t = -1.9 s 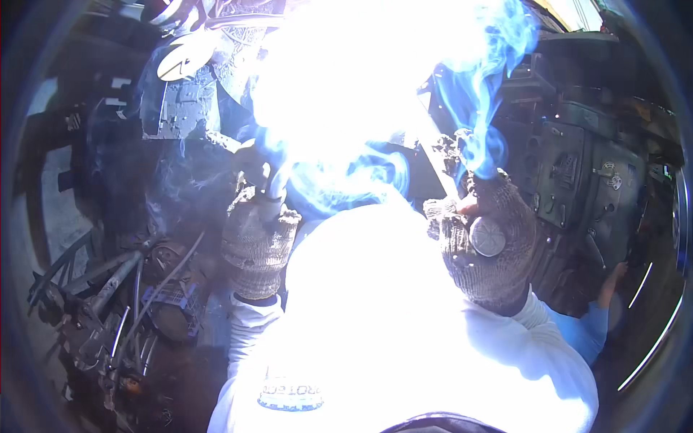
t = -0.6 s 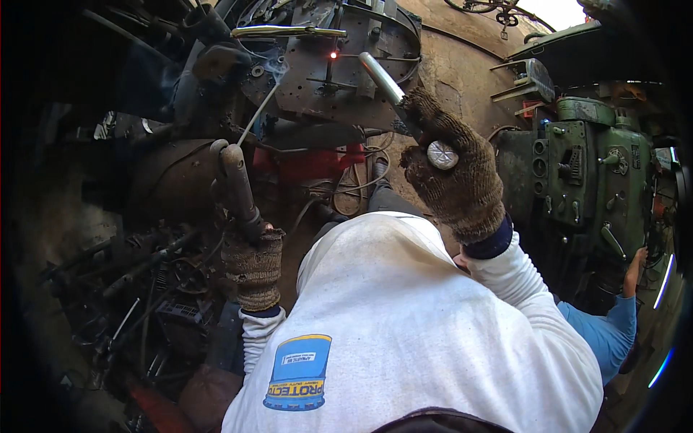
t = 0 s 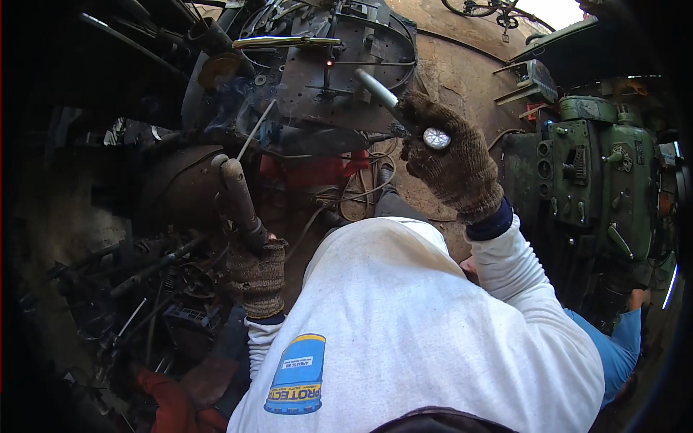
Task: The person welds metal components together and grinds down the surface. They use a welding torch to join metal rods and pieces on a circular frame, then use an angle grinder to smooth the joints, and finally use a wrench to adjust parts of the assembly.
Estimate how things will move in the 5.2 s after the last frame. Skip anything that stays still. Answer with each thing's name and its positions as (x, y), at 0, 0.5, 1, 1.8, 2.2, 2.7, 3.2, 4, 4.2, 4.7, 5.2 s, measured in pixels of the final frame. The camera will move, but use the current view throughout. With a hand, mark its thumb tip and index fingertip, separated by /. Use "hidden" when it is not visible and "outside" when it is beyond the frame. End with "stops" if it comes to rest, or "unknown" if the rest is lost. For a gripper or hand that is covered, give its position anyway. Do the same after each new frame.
welding electrode holder with rod: (238, 200) (237, 201) (283, 212) (337, 206) (338, 206) (395, 226) (432, 197) (426, 176) (394, 89) (452, 16) outside
metal pipe hammer: (393, 102) (439, 133) (484, 134) (481, 62) outside outside stops
left hand: (265, 234)/(249, 230) (248, 233)/(258, 228) (328, 223)/(323, 213) (394, 194)/(368, 194) (390, 198)/(371, 196) (429, 217)/(422, 195) (464, 194)/(445, 171) (460, 155)/(439, 158) (451, 99)/(429, 103) (473, 61)/(455, 54) (416, 181)/(402, 182)
right hand: (416, 139)/(409, 104) (462, 190)/(463, 153) (479, 139)/(478, 135) (470, 77)/(469, 66) outside outside (284, 19)/(282, 24) outside (428, 17)/(399, 13) (464, 38)/(448, 39) outside

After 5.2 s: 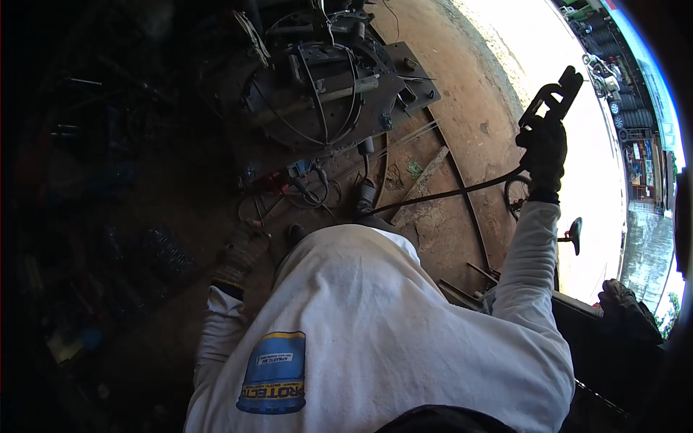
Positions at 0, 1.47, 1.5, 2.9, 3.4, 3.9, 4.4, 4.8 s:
brassy locking pliers: (254, 39) (254, 39) (254, 39) (254, 39) (254, 39) (254, 39) (258, 56) (254, 76)
silver locking pliers: (325, 22) (325, 22) (325, 22) (325, 22) (315, 27) (316, 19) (302, 30) (297, 24)
left hand: (264, 238)/(257, 228) (326, 293)/(318, 290) (326, 292)/(318, 288) (281, 278)/(276, 275) (284, 280)/(278, 278) (214, 119)/(211, 109) (235, 17)/(223, 22) (234, 20)/(220, 26)
right hand: (541, 121)/(535, 116) outside outside outside outside outside outside (232, 27)/(241, 26)

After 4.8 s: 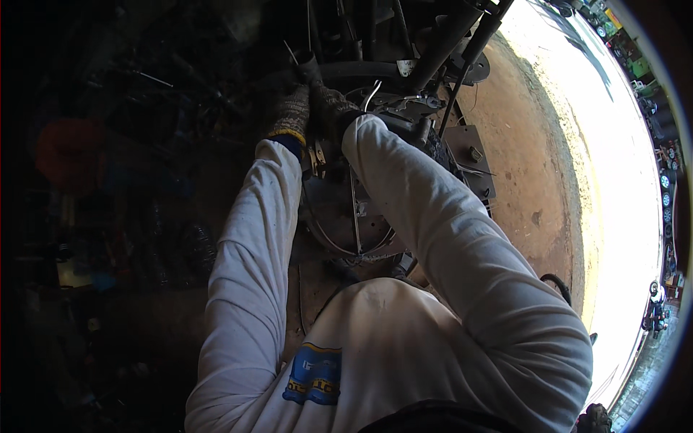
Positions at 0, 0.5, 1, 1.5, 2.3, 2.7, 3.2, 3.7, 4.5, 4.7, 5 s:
large double open-ended wrench: (459, 174) (459, 174) (459, 174) (459, 174) (459, 174) (459, 174) (459, 174) (466, 176) (406, 106) (401, 113) (397, 116)
brassy locking pliers: (315, 152) (315, 136) (328, 133) stops
left hand: (303, 86)/(291, 85) (297, 95)/(286, 97) (295, 111)/(281, 104) (262, 145)/(251, 132) (291, 234)/(274, 227) (296, 235)/(280, 225) (270, 234)/(252, 226) (264, 232)/(249, 219) (269, 242)/(263, 245) (272, 240)/(263, 243) (275, 236)/(264, 237)
right hand: (299, 97)/(310, 92) (311, 92)/(317, 81) (464, 131)/(454, 128) (433, 213)/(441, 191) (433, 149)/(433, 144) (395, 115)/(391, 105) (488, 137)/(479, 134) (464, 194)/(460, 198) (405, 106)/(404, 99) (403, 114)/(405, 106) (404, 114)/(409, 108)

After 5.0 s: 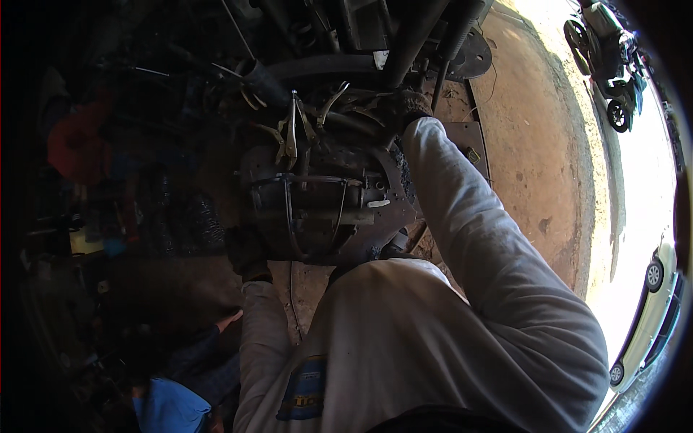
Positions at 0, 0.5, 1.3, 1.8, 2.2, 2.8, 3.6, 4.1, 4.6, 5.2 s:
large double open-ended wrench: (374, 110) (382, 111) (387, 69) (380, 147) (416, 151) (411, 156) (409, 156) (401, 159) (391, 148) (336, 126)
right hand: (386, 107)/(395, 98) (391, 82)/(395, 79) (456, 46)/(458, 35) (398, 110)/(378, 113) (429, 119)/(413, 115) (416, 151)/(411, 130) (403, 160)/(411, 130) (402, 162)/(406, 137) (390, 152)/(389, 126) (336, 132)/(334, 120)

